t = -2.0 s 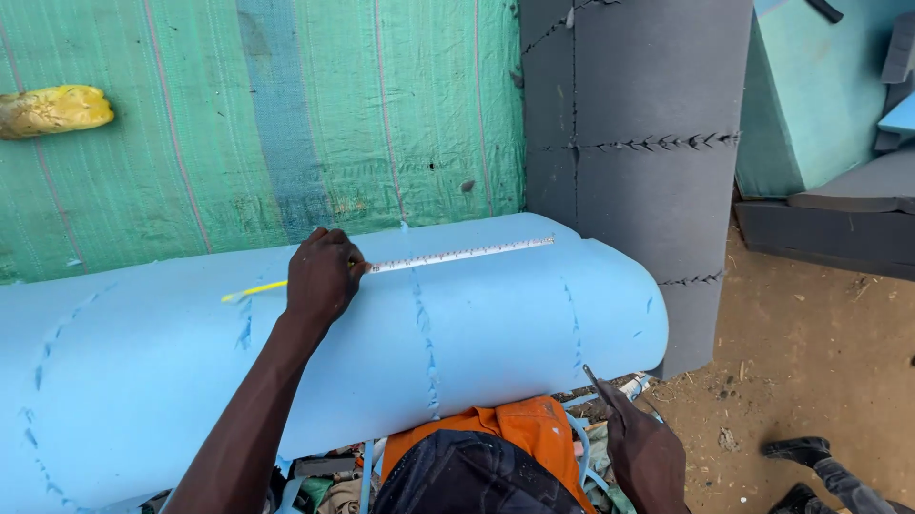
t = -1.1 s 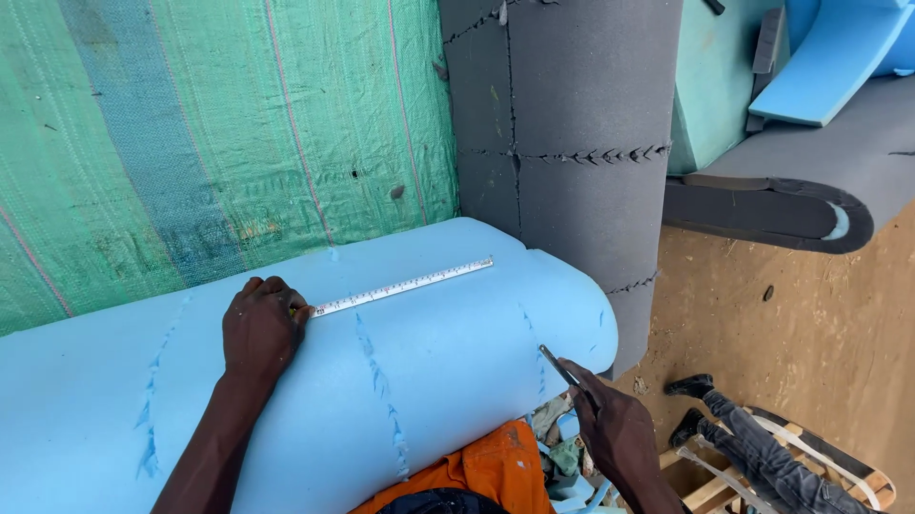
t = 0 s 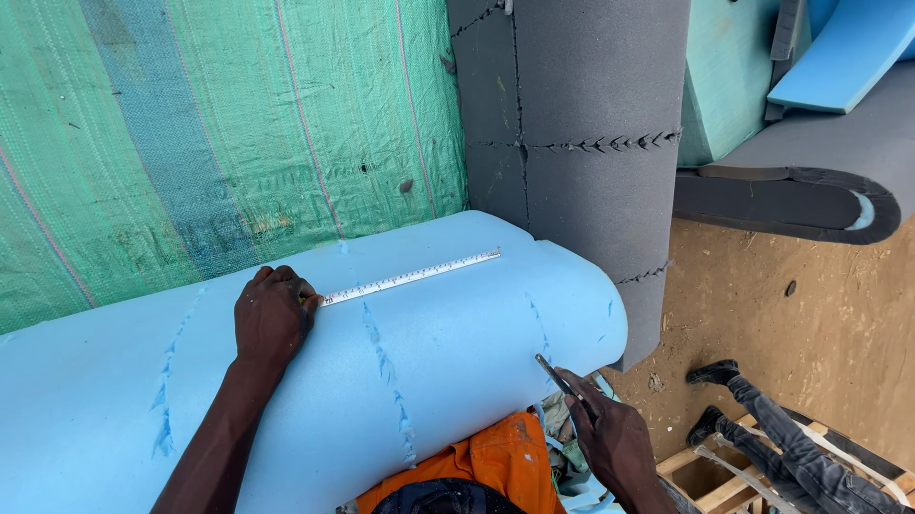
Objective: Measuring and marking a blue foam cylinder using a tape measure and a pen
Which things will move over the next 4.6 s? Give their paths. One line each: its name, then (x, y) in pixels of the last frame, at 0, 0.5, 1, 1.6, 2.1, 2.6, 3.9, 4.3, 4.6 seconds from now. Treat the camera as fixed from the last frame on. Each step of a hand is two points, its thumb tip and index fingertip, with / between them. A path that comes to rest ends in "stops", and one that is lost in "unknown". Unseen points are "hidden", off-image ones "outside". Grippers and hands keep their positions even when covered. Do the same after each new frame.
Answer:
thin metal hacksaw blade: (579, 395) (577, 395) (573, 395) (571, 396) (570, 397) (569, 400) (564, 394) (560, 365) (558, 357)
right hand: (572, 394)/(560, 366) (571, 395)/(558, 366) (567, 393)/(555, 366) (566, 397)/(552, 369) (565, 397)/(553, 369) (561, 398)/(551, 370) (559, 394)/(548, 366) (553, 368)/(542, 338) (552, 356)/(541, 328)

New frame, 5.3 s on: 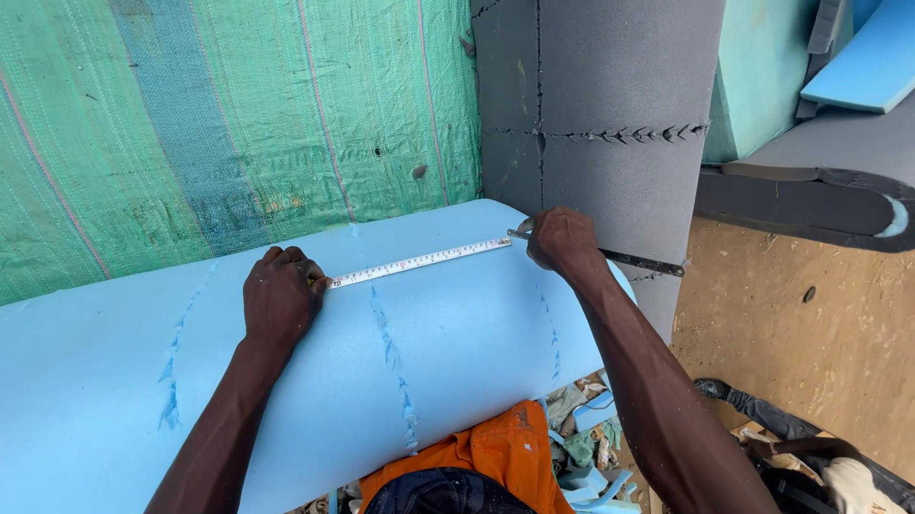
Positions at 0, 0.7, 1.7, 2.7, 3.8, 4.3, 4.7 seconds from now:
yellow tape measure: (317, 281) (320, 282) (326, 234) (327, 246) (328, 248) (320, 252) (306, 247)
thin metal hacksaw blade: (598, 253) (624, 264) (521, 171) (516, 162) (517, 154) stops
left hand: (323, 279)/(318, 287) (325, 279)/(320, 288) (331, 235)/(327, 239) (332, 248)/(329, 248) (334, 249)/(330, 252) (330, 251)/(324, 259) (319, 247)/(315, 254)
right hand: (541, 227)/(543, 243) (555, 239)/(556, 259) (477, 138)/(466, 126) (471, 134)/(462, 119) (476, 123)/(465, 106) stops

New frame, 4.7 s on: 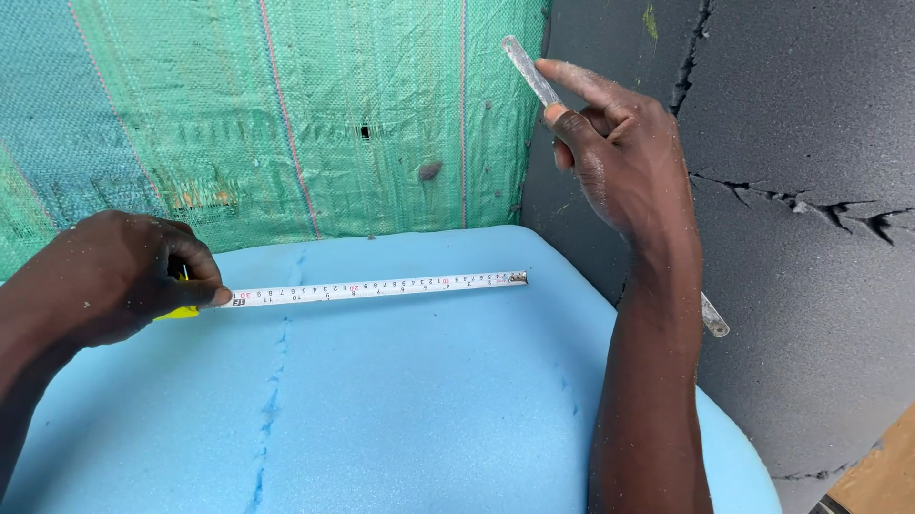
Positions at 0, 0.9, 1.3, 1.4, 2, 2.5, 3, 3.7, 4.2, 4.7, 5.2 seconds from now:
yellow tape measure: (193, 296) (203, 311) (203, 311) (204, 308) (205, 315) (204, 316) (203, 315) (203, 314) (209, 309) (145, 242) outside
thin metal hacksaw blade: (615, 186) (609, 204) (716, 284) (704, 289) (691, 284) (691, 282) (691, 281) (695, 278) (669, 271) (701, 348) outside
left hand: (219, 297)/(211, 306) (195, 309)/(211, 317) (203, 306)/(213, 321) (203, 306)/(211, 323) (202, 309)/(211, 328) (199, 311)/(210, 327) (198, 309)/(209, 327) (208, 314)/(206, 326) (221, 310)/(208, 310) (176, 232)/(184, 211) outside
right hand: (553, 112)/(535, 64) (530, 127)/(514, 85) (570, 238)/(535, 212) (567, 255)/(529, 242) (556, 269)/(525, 277) (554, 270)/(525, 275) (550, 271)/(526, 277) (548, 270)/(518, 277) (545, 269)/(518, 277) (620, 300)/(590, 259) outside

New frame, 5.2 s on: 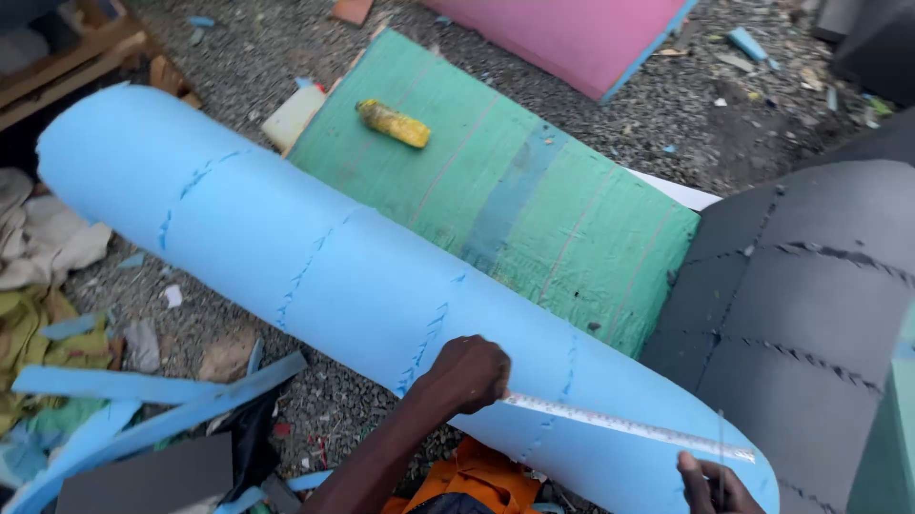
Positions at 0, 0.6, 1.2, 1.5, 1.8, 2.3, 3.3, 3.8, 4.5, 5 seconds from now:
yellow tape measure: (493, 388) (208, 468) (10, 289) outside outside outside outside (47, 158) (19, 137) (19, 141)
thin metal hacksaw blade: (719, 471) outside (282, 364) (218, 277) (230, 224) (218, 232) (182, 231) (187, 244) (173, 255) (175, 254)
left hand: (490, 379)/(491, 391) (220, 471)/(211, 475) (24, 293)/(16, 295) outside outside/(3, 152) (9, 131)/(19, 133) outside/(5, 131) (50, 158)/(51, 164) (25, 135)/(29, 144) (26, 137)/(37, 143)
right hand: (662, 453)/(658, 473) outside (248, 345)/(266, 356) (185, 263)/(201, 283) (197, 223)/(219, 234) (194, 222)/(214, 238) (163, 216)/(178, 230) (167, 220)/(180, 253) (168, 241)/(168, 269) (168, 241)/(180, 268)

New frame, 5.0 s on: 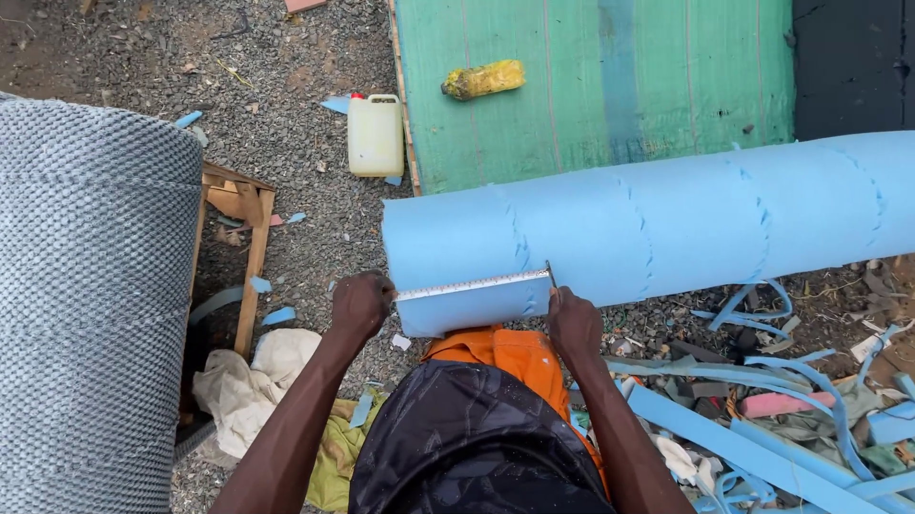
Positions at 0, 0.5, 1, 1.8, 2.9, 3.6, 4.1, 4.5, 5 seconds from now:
yellow tape measure: (386, 296) (380, 296) (377, 289) (524, 264) (524, 264) (523, 265) (522, 264) (616, 248) (657, 240)
thin metal hacksaw blade: (555, 291) (548, 293) (566, 363) (617, 390) (691, 355) (680, 258) (668, 328) (691, 401) (723, 419)
left hand: (391, 289)/(393, 289) (385, 292)/(388, 292) (386, 285)/(387, 287) (531, 262)/(529, 264) (534, 261)/(531, 262) (533, 263)/(528, 265) (531, 261)/(527, 263) (629, 249)/(626, 247) (664, 235)/(663, 240)
right hand: (552, 287)/(557, 298) (544, 288)/(551, 302) (559, 344)/(566, 366) (616, 379)/(614, 410) (693, 344)/(680, 363) (681, 250)/(675, 265) (665, 315)/(665, 337) (686, 388)/(689, 416) (719, 411)/(707, 430)

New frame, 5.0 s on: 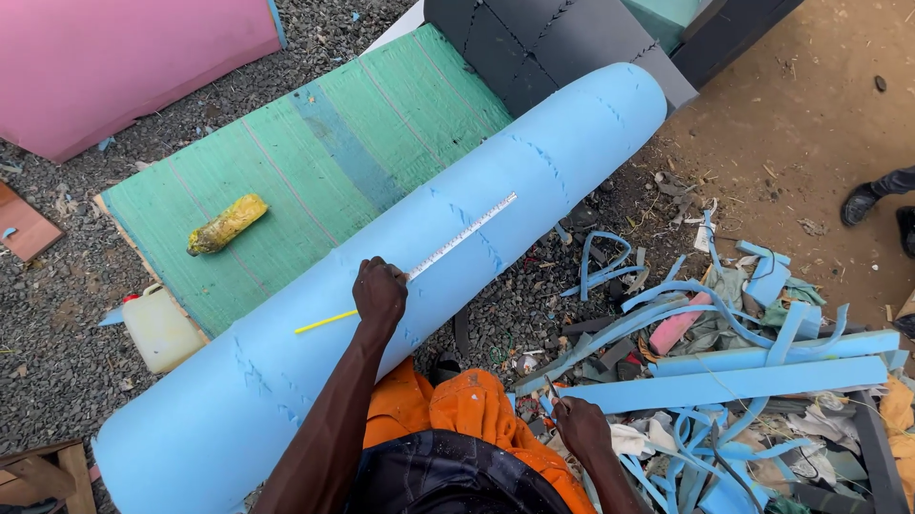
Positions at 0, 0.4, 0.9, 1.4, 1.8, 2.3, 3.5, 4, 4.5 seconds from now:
yellow tape measure: (396, 284) (397, 285) (395, 290) (395, 288) (390, 292) (433, 256) (493, 221) stops
thin metal hacksaw blade: (560, 401) (552, 376) (537, 226) (527, 218) (526, 229) (583, 335) (614, 225) (597, 159) (594, 166)
left hand: (399, 277)/(402, 282) (395, 280)/(403, 285) (400, 285)/(397, 289) (399, 286)/(396, 290) (396, 287)/(393, 293) (440, 252)/(437, 257) (500, 215)/(496, 220) stops
right hand: (552, 397)/(556, 421) (543, 371)/(545, 387) (535, 222)/(537, 226) (523, 212)/(526, 213) (523, 226)/(526, 227) (571, 325)/(580, 341) (617, 220)/(612, 225) (600, 159)/(596, 163) (597, 162)/(593, 167)

